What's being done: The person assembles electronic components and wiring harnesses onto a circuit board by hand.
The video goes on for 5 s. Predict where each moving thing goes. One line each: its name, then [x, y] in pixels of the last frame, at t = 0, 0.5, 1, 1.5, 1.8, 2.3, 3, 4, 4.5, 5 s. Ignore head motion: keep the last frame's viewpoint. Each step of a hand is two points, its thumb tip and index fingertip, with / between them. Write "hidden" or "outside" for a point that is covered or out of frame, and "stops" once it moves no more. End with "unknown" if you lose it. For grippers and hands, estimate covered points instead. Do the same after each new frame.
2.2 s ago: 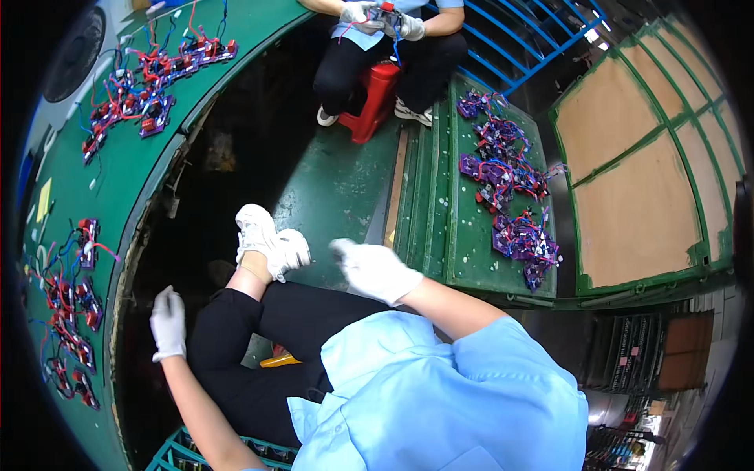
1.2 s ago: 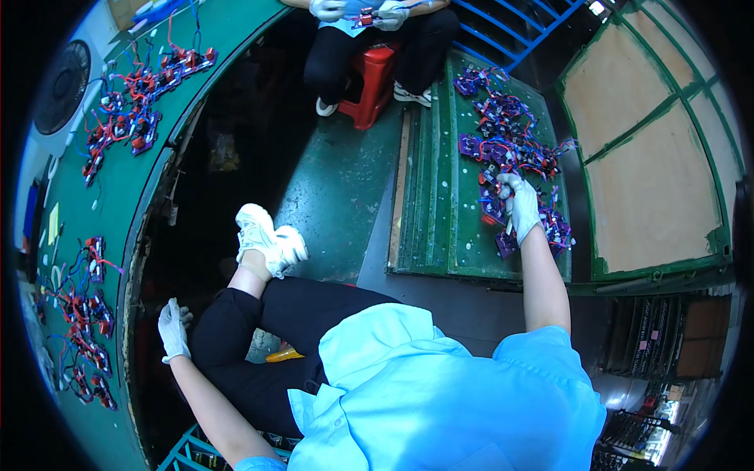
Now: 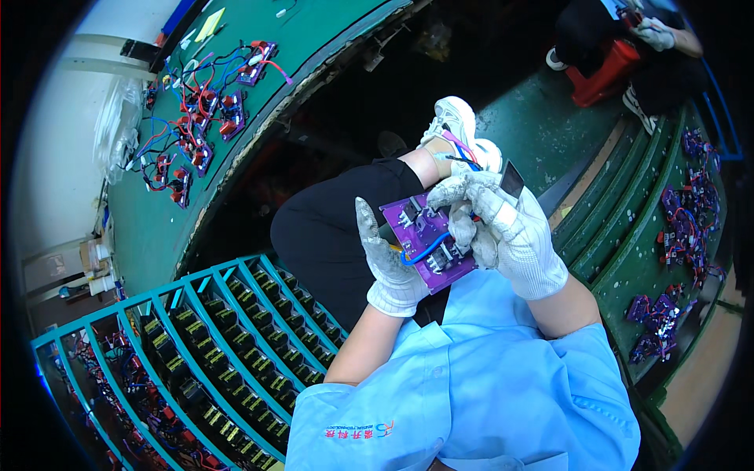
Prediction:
purple circuit board with wires: [429, 241] [417, 230] [413, 233] [419, 242] [419, 241] [415, 231] [413, 249] [348, 327] [317, 318] [409, 353]
left hand: [460, 238]/[422, 186] [436, 241]/[410, 198] [380, 243]/[422, 211] [395, 222]/[431, 212] [395, 220]/[439, 217] [449, 243]/[417, 193] [419, 223]/[436, 226] [429, 222]/[430, 208] [407, 191]/[452, 187] [466, 222]/[474, 222]
right hand: [481, 185]/[445, 177] [469, 186]/[432, 178] [454, 200]/[423, 188] [442, 215]/[416, 207] [441, 255]/[415, 234] [479, 190]/[452, 186] [433, 271]/[403, 246] [445, 233]/[428, 192] [527, 219]/[501, 195] [476, 166]/[457, 159]

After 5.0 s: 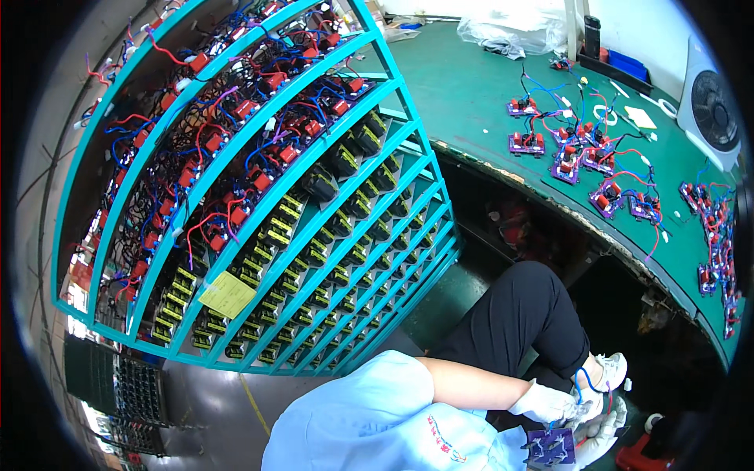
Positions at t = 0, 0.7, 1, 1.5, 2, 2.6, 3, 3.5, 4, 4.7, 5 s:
purple circuit board with wires: [550, 446] [534, 444] [571, 401] [574, 419] [582, 420] [582, 421] [574, 434] [584, 426] [566, 402] [583, 405] [580, 404]
left hand: [563, 418]/[561, 422] [565, 445]/[556, 441] [589, 376]/[587, 382] [577, 336]/[581, 372] [580, 382]/[588, 382] [574, 408]/[574, 405] [552, 431]/[608, 356] [550, 422]/[596, 365] [564, 378]/[564, 372] [579, 400]/[584, 378] [577, 404]/[581, 385]
right hand: [616, 416]/[614, 401] [599, 403]/[611, 385] [616, 404]/[634, 388] [587, 417]/[586, 401] [593, 422]/[593, 404] [592, 421]/[592, 405] [588, 444]/[586, 411] [597, 442]/[605, 405] [571, 422]/[599, 397] [572, 411]/[593, 407] [572, 411]/[591, 408]

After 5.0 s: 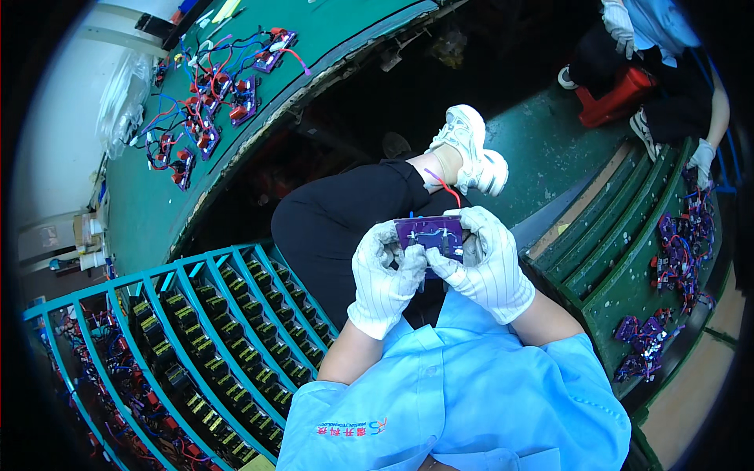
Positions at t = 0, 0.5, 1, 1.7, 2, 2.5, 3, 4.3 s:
purple circuit board with wires: [429, 239] [409, 235] [413, 238] [416, 237] [421, 235] [428, 251] [420, 243] [411, 220]
left hand: [423, 247]/[407, 224] [397, 235]/[380, 222] [402, 244]/[386, 227] [413, 243]/[391, 225] [411, 241]/[395, 224] [386, 248]/[388, 232] [380, 241]/[374, 221] [355, 227]/[367, 197]
right hand: [429, 258]/[447, 221] [457, 236]/[466, 188] [445, 247]/[444, 205] [448, 244]/[446, 198] [427, 259]/[447, 203] [466, 222]/[456, 218] [476, 218]/[452, 200] [439, 239]/[438, 202]

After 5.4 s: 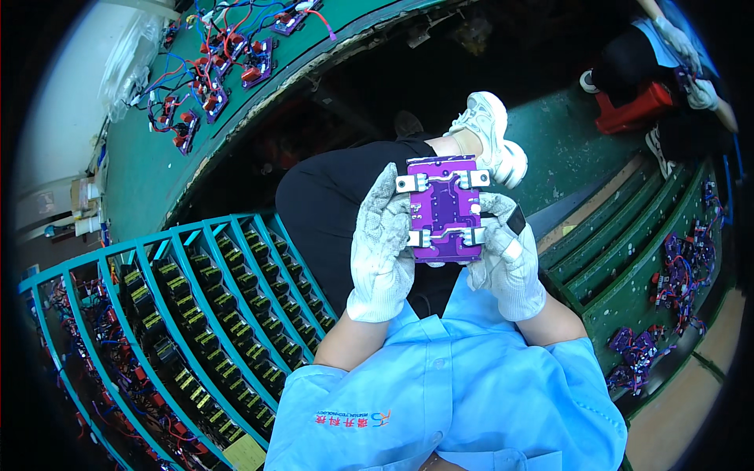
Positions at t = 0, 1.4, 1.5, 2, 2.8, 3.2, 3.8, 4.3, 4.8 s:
purple circuit board with wires: [444, 208] [474, 228] [436, 220] [199, 171] [174, 144] stops
purple circuit board with wires: [257, 64] [257, 64] [257, 64] [257, 64] [257, 64] [251, 62] [219, 68] stops
purple circuit board with wires: [296, 15] [296, 15] [296, 15] [296, 15] [296, 15] [296, 15] [296, 15] [294, 13] [293, 1]
purple circuit board with wires: [213, 100] [213, 100] [213, 100] [213, 100] [213, 100] [213, 100] [183, 108] hidden hidden
left hand: [394, 208]/[386, 172] [440, 230]/[454, 195] [407, 226]/[425, 182] [170, 168]/[185, 154] [190, 140]/[182, 149] [283, 71]/[258, 62] [225, 84]/[225, 95] [299, 25]/[287, 40] [291, 18]/[278, 11]
right hand: [497, 221]/[477, 199] [494, 229]/[490, 194] [460, 230]/[467, 184] [450, 214]/[461, 164] [435, 200]/[441, 172] [425, 205]/[427, 183] [435, 204]/[438, 184] [473, 224]/[479, 203] [611, 309]/[614, 300]

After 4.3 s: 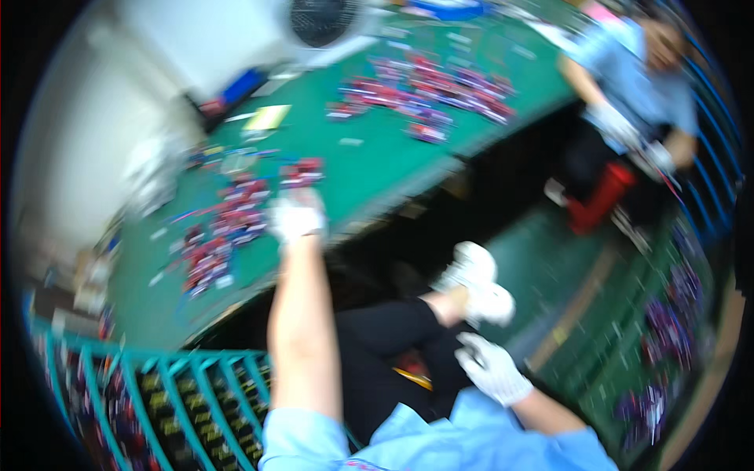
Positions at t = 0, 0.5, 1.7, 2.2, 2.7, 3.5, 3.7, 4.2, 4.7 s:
purple circuit board with wires: hidden [628, 395] [520, 395] [472, 390] [443, 382] [450, 376] [450, 376] [453, 377] [454, 357]
purple circuit board with wires: [302, 173] [299, 158] [292, 163] stops
left hand: [307, 187]/[296, 197] [298, 177]/[285, 165] [495, 427]/[478, 355] [481, 427]/[437, 356] [434, 366]/[441, 337] [429, 375]/[446, 346] [422, 360]/[452, 347] [428, 355]/[468, 358] [454, 368]/[425, 333]
right hand: [465, 356]/[469, 339] [603, 378]/[605, 370] [547, 364]/[545, 347] [492, 357]/[479, 349] [485, 344]/[470, 342] [484, 347]/[473, 340] [483, 350]/[470, 338] [478, 368]/[470, 362] [496, 342]/[490, 331]

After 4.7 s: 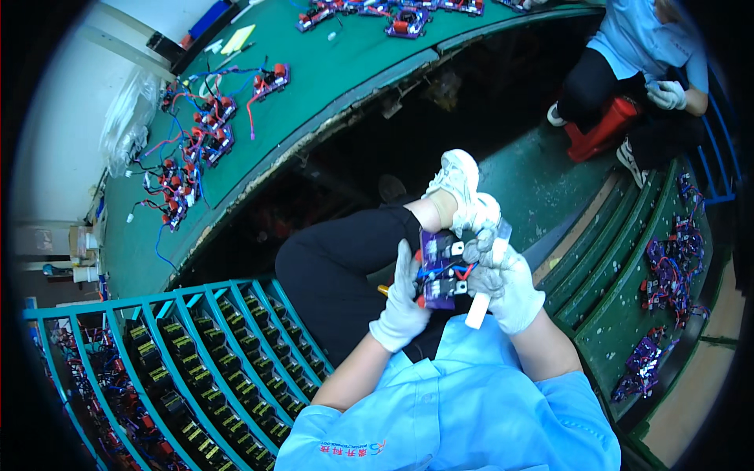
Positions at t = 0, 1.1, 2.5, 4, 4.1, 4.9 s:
purple circuit board with wires: [439, 270] [431, 270] [436, 317] [453, 277] [454, 279] [448, 276]
left hand: [441, 287]/[412, 246] [435, 270]/[439, 256] [402, 263]/[446, 269] [360, 288]/[389, 266] [385, 301]/[402, 273] [448, 298]/[450, 295]
right hand: [488, 257]/[482, 244] [460, 279]/[452, 272] [501, 301]/[487, 292] [449, 266]/[439, 246] [447, 260]/[441, 243] [436, 255]/[435, 255]

